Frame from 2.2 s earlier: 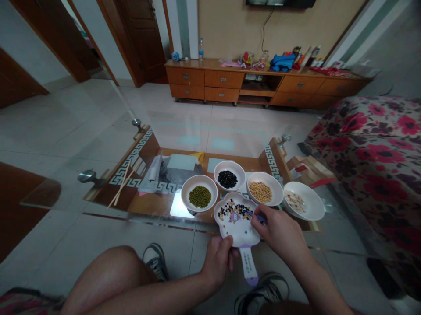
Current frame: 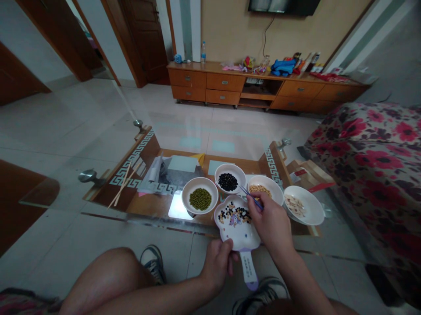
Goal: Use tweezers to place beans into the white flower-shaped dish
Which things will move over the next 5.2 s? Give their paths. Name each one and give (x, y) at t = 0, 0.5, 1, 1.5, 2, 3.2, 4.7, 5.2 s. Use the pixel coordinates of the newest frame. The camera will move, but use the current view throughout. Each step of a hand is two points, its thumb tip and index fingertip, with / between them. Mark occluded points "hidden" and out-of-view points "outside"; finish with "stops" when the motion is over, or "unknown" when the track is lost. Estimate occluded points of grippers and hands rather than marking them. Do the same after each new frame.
purple-handled metal tweezers: (253, 199) (265, 223) (261, 222) (261, 222) (259, 221) (258, 221) (254, 209) (252, 203)
right hand: (249, 199)/(250, 197) (264, 222)/(266, 225) (262, 222)/(263, 225) (260, 221)/(260, 224) (259, 222)/(261, 224) (257, 220)/(258, 222) (252, 210)/(252, 210) (250, 203)/(250, 203)

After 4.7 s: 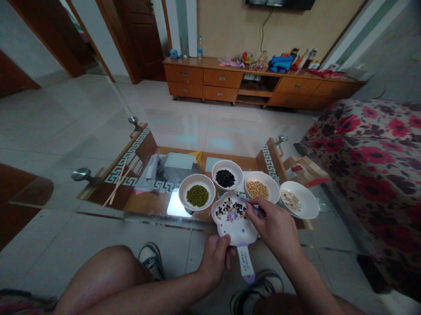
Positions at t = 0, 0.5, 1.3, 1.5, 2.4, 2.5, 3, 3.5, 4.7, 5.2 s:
purple-handled metal tweezers: (251, 205) (249, 199) (244, 209) (243, 210) (244, 209) (243, 208) (271, 199) (252, 209) (249, 207) (246, 193)
right hand: (249, 205)/(249, 206) (247, 199)/(247, 199) (241, 210)/(241, 211) (241, 209)/(241, 212) (241, 209)/(239, 210) (242, 208)/(240, 209) (266, 197)/(269, 196) (250, 209)/(252, 210) (247, 207)/(245, 207) (244, 193)/(244, 192)

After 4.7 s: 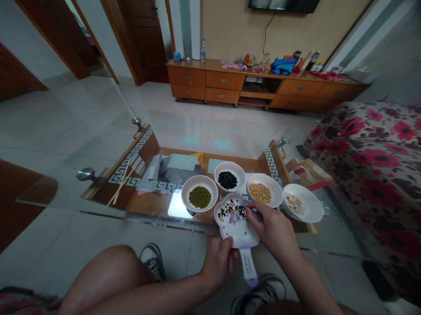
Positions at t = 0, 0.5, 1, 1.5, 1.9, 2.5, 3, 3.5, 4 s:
purple-handled metal tweezers: (251, 209) (248, 195) (253, 211) (250, 212) (249, 212) (249, 212) (247, 211) (249, 209) (248, 197)
right hand: (249, 209)/(246, 209) (246, 195)/(246, 194) (250, 211)/(252, 213) (248, 214)/(248, 215) (247, 213)/(248, 215) (247, 213)/(247, 215) (245, 212)/(244, 214) (246, 210)/(243, 208) (245, 198)/(245, 197)

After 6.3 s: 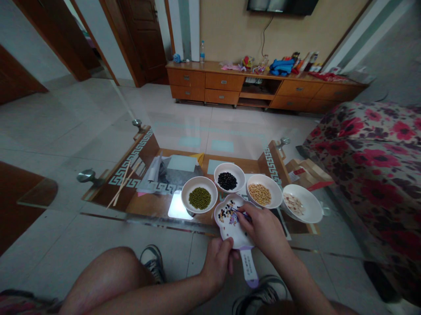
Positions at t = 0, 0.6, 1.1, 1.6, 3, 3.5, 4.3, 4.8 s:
purple-handled metal tweezers: (242, 213) (242, 212) (251, 198) (243, 208) (242, 211) (249, 201) (245, 207) (242, 210)
right hand: (240, 213)/(239, 214) (240, 213)/(239, 215) (248, 199)/(248, 196) (242, 209)/(242, 209) (239, 212)/(238, 214) (245, 204)/(245, 199) (243, 206)/(243, 206) (243, 211)/(242, 213)

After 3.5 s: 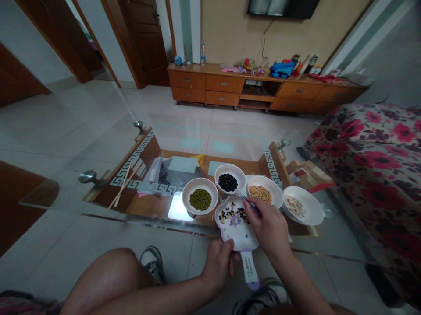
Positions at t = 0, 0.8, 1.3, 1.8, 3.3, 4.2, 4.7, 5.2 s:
purple-handled metal tweezers: (249, 203) (245, 209) (243, 211) (242, 211) (249, 202) (273, 198) (243, 192) (240, 188)
right hand: (246, 205)/(246, 200) (244, 208)/(243, 208) (243, 212)/(242, 214) (242, 211)/(241, 214) (245, 203)/(245, 201) (270, 196)/(272, 197) (239, 190)/(239, 192) (238, 186)/(238, 188)

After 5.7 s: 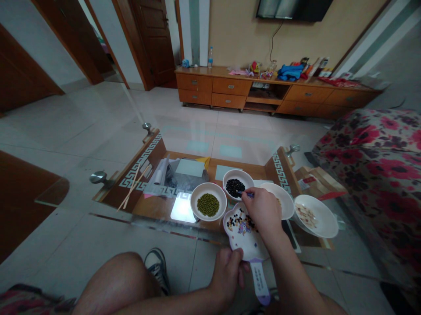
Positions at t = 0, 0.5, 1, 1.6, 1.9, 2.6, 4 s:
purple-handled metal tweezers: (247, 193) (250, 194) (248, 193) (278, 192) (291, 205) (256, 219) (254, 217)
right hand: (245, 192)/(245, 194) (247, 192)/(246, 195) (246, 192)/(246, 194) (273, 189)/(274, 189) (285, 201)/(287, 202) (254, 220)/(252, 219) (253, 216)/(251, 216)

